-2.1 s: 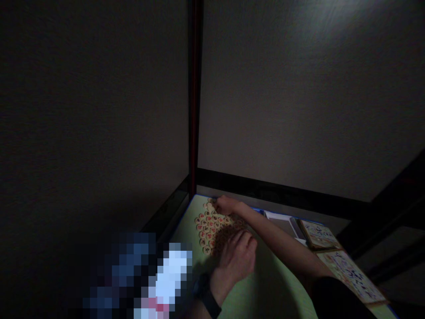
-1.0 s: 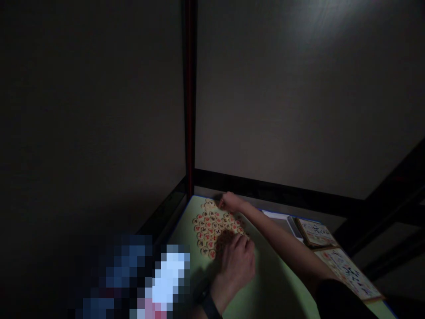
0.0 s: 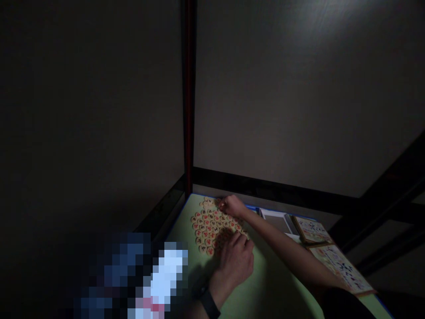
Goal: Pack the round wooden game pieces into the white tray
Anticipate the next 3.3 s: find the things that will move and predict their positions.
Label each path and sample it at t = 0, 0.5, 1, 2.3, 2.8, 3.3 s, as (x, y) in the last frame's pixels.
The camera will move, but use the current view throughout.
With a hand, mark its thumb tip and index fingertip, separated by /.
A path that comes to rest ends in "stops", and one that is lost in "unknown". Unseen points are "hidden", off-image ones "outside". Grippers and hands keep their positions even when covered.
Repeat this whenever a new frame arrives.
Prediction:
left hand: (247, 253)/(250, 250) (247, 252)/(251, 250) (247, 252)/(251, 250) (242, 243)/(243, 237) (201, 202)/(205, 202) (197, 208)/(202, 207)
right hand: (224, 209)/(218, 211) (222, 206)/(219, 203) (220, 206)/(215, 206) (214, 198)/(206, 196) (224, 201)/(219, 202) (224, 203)/(218, 203)

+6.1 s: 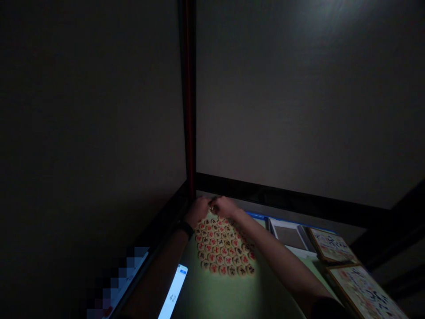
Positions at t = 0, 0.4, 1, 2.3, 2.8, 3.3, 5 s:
right hand: (216, 210)/(210, 210) (216, 214)/(210, 211) (217, 212)/(216, 213) (224, 211)/(222, 212) (223, 212)/(218, 213) (227, 212)/(221, 215) (228, 213)/(218, 213)

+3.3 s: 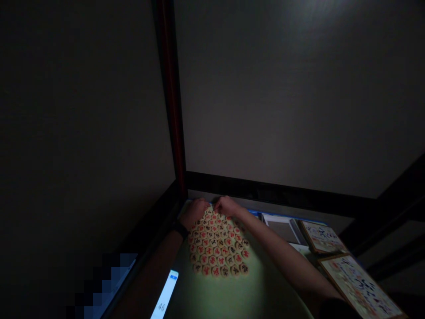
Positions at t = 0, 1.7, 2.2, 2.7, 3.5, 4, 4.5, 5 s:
white tray: (284, 231) (284, 231) (284, 231) (284, 231) (282, 232) (283, 276) (284, 312) outside
left hand: (205, 208)/(209, 211) (206, 207)/(209, 210) (204, 210)/(206, 214) (205, 204)/(207, 210) (260, 289)/(263, 292) (248, 277)/(250, 277) (252, 274)/(253, 270) (257, 279)/(260, 278)
right hand: (220, 210)/(215, 214) (221, 211)/(211, 212) (226, 211)/(219, 214) (232, 211)/(223, 213) (290, 247)/(282, 239) (294, 300)/(289, 299) outside (282, 303)/(276, 285)

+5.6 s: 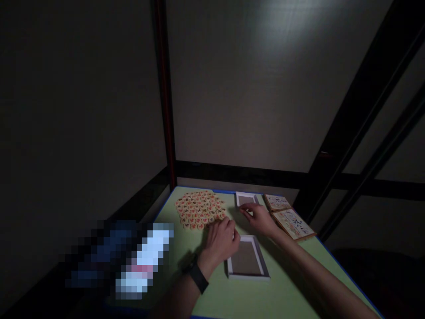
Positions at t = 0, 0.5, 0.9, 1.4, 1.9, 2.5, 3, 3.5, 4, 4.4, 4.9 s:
round wooden game piece: hidden hidden hidden hidden hidden hidden hidden (241, 216) (244, 217) (240, 224) (240, 225)
left hand: (233, 232)/(233, 231) (235, 230)/(235, 232) (235, 230)/(237, 233) (231, 243)/(235, 236) (225, 245)/(234, 232) (230, 224)/(232, 223) (236, 214)/(235, 224) (238, 217)/(238, 219) (236, 217)/(237, 216) (238, 221)/(238, 220) (239, 219)/(238, 220)
right hand: (241, 210)/(237, 211) (220, 198)/(216, 199) (219, 201)/(216, 199) (190, 193)/(184, 193) (190, 195)/(185, 196) (200, 189)/(196, 185) (239, 223)/(234, 223) (239, 225)/(235, 211) (242, 222)/(239, 214) (237, 230)/(239, 223) (237, 228)/(237, 223)

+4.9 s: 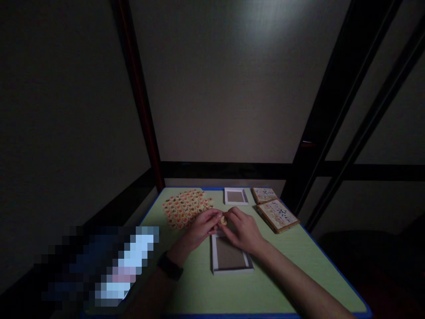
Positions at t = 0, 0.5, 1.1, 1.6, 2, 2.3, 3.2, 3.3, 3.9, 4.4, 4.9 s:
round wooden game piece: (220, 221) (215, 233) (215, 233) hidden hidden hidden hidden hidden hidden hidden hidden
round wooden game piece: (223, 221) (217, 233) (225, 228) (218, 235) stops
left hand: (223, 215)/(223, 216) (210, 222)/(212, 232) (220, 237)/(217, 233) (212, 227)/(213, 239) (212, 226)/(212, 238) (212, 225)/(212, 238) (211, 220)/(214, 228) (212, 218)/(213, 223) (211, 229)/(216, 233) (213, 233)/(217, 236) (217, 236)/(221, 231)
right hand: (221, 224)/(222, 219) (214, 243)/(219, 237) (220, 236)/(228, 231) (215, 243)/(225, 237) (215, 241)/(219, 236) (222, 239)/(216, 239) (227, 235)/(216, 230) (228, 227)/(219, 223) (231, 206)/(230, 210) (191, 190)/(189, 193) (187, 194)/(185, 193)

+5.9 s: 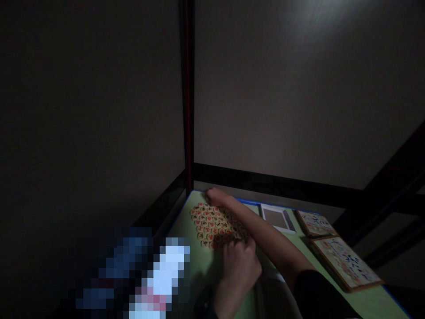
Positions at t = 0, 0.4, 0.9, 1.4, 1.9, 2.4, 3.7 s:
round wooden game piece: hidden (243, 212) (278, 240) (272, 273) (268, 275) (269, 274) (267, 272)
round wooden game piece: hidden (239, 213) (264, 242) (258, 241) (259, 245) (258, 243) hidden
left hand: (248, 255)/(251, 248) (239, 222)/(239, 217) (268, 243)/(263, 238) (262, 241)/(259, 248) (259, 244)/(257, 255) (258, 242)/(258, 253) (262, 277)/(262, 271)
right hand: (209, 201)/(208, 201) (242, 215)/(236, 208) (273, 248)/(269, 238) (275, 282)/(266, 274) (273, 281)/(263, 272) (275, 284)/(265, 272) (272, 280)/(267, 273)

